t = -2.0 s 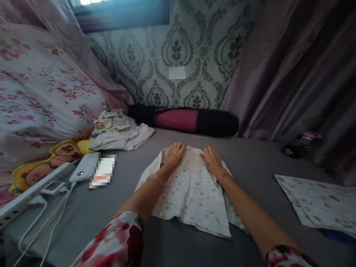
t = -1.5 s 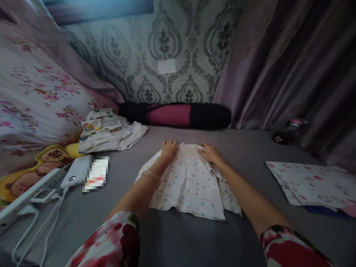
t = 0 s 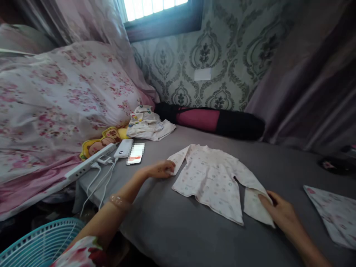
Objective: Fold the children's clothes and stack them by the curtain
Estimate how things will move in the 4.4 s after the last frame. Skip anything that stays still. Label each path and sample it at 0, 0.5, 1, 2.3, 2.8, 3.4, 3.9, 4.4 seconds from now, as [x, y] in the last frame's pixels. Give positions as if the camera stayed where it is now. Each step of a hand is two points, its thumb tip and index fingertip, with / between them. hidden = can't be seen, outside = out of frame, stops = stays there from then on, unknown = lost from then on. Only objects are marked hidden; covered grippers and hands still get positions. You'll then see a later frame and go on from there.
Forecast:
left hand: [170, 177]/[174, 174] [159, 136]/[162, 135] unknown
right hand: [260, 194]/[259, 192] [256, 198]/[256, 196] [253, 197]/[254, 194] [284, 195]/[277, 190] [287, 190]/[289, 189] [258, 170]/[253, 171] [227, 155]/[227, 155] [240, 159]/[239, 162]

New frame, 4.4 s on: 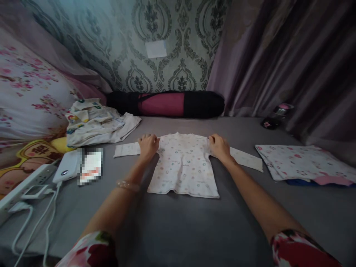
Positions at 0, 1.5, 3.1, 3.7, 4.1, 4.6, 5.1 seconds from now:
left hand: [158, 139]/[156, 141] [161, 171]/[157, 159] [158, 154]/[160, 148] [177, 165]/[177, 157] [176, 166]/[171, 156] [179, 170]/[178, 158] [179, 170]/[178, 158]
right hand: [209, 138]/[209, 140] [207, 174]/[205, 165] [187, 160]/[188, 151] [183, 169]/[183, 157] [182, 174]/[181, 161] [188, 147]/[191, 141] [188, 142]/[192, 136]

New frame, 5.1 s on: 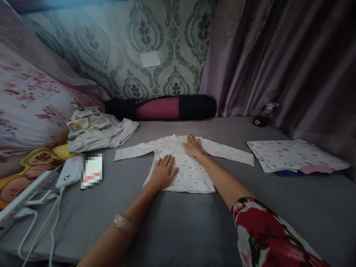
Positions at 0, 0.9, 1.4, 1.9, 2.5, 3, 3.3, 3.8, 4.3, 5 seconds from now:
left hand: [177, 169]/[175, 158] [176, 169]/[173, 158] [176, 170]/[174, 159] [179, 166]/[175, 161] [199, 150]/[199, 145] [206, 153]/[203, 141] [208, 153]/[203, 139] [194, 143]/[191, 136] [167, 143]/[168, 139] [167, 147]/[169, 138]
right hand: [184, 143]/[188, 137] [171, 142]/[171, 136] [222, 145]/[218, 143] [242, 154]/[241, 150] [238, 148]/[237, 147] [239, 131]/[240, 132] [233, 129]/[232, 129] [216, 129]/[216, 129] unknown

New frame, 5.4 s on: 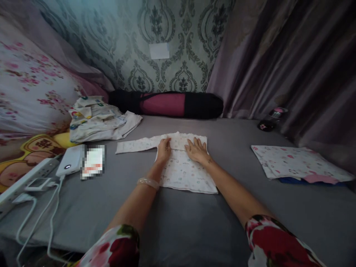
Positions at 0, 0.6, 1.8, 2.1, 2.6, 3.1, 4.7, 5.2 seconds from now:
left hand: [168, 142]/[172, 139] [170, 144]/[171, 136] [180, 144]/[177, 138] [180, 144]/[176, 138] [174, 158]/[170, 149] [157, 159]/[155, 157] [127, 145]/[124, 142] [133, 119]/[134, 117]
right hand: [186, 146]/[189, 140] [192, 146]/[198, 140] [186, 144]/[189, 137] [191, 143]/[196, 137] [185, 141]/[188, 135] [176, 142]/[178, 134] [160, 142]/[163, 136] [158, 143]/[161, 137]

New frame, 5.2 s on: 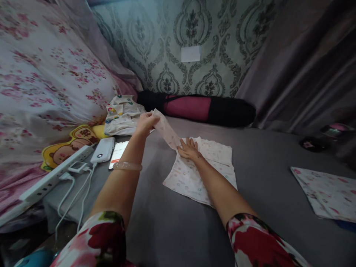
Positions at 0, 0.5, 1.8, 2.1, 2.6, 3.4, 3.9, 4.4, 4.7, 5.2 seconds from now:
white patterned long-sleeved baby shirt: [202, 168] [204, 169] [205, 171] stops
left hand: [159, 120]/[160, 118] [188, 129]/[188, 131] [185, 148]/[186, 145] [184, 148]/[184, 144] [189, 146]/[187, 141] [200, 150]/[197, 144] [193, 147]/[189, 140] [195, 147]/[193, 141] [205, 149]/[204, 142] [205, 150]/[203, 142]
right hand: [178, 146]/[181, 140] [195, 144]/[193, 139] [218, 150]/[215, 148] [220, 156]/[218, 152] [229, 155]/[227, 155] [205, 153]/[206, 146] [217, 152]/[222, 147] [216, 151]/[221, 147] [210, 149]/[211, 142] [209, 150]/[210, 142]

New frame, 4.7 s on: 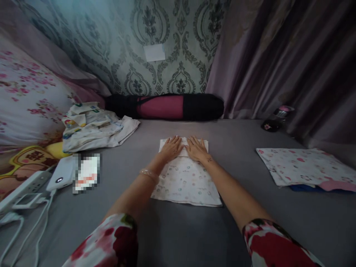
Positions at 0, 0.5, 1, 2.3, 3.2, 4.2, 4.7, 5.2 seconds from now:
white patterned long-sleeved baby shirt: [185, 169] [185, 169] [185, 169] [185, 169] [183, 171] [183, 168] [183, 156] [184, 151]
left hand: [183, 146]/[182, 140] [183, 147]/[181, 140] [172, 154]/[171, 146] [166, 175]/[166, 163] [156, 177]/[149, 180] [150, 184]/[154, 176] [158, 152]/[160, 155] [161, 145]/[162, 145]
right hand: [187, 146]/[188, 139] [187, 147]/[187, 139] [192, 156]/[190, 148] [195, 175]/[197, 162] [213, 182]/[211, 173] [215, 185]/[212, 183] [211, 153]/[209, 156] [207, 144]/[208, 144]

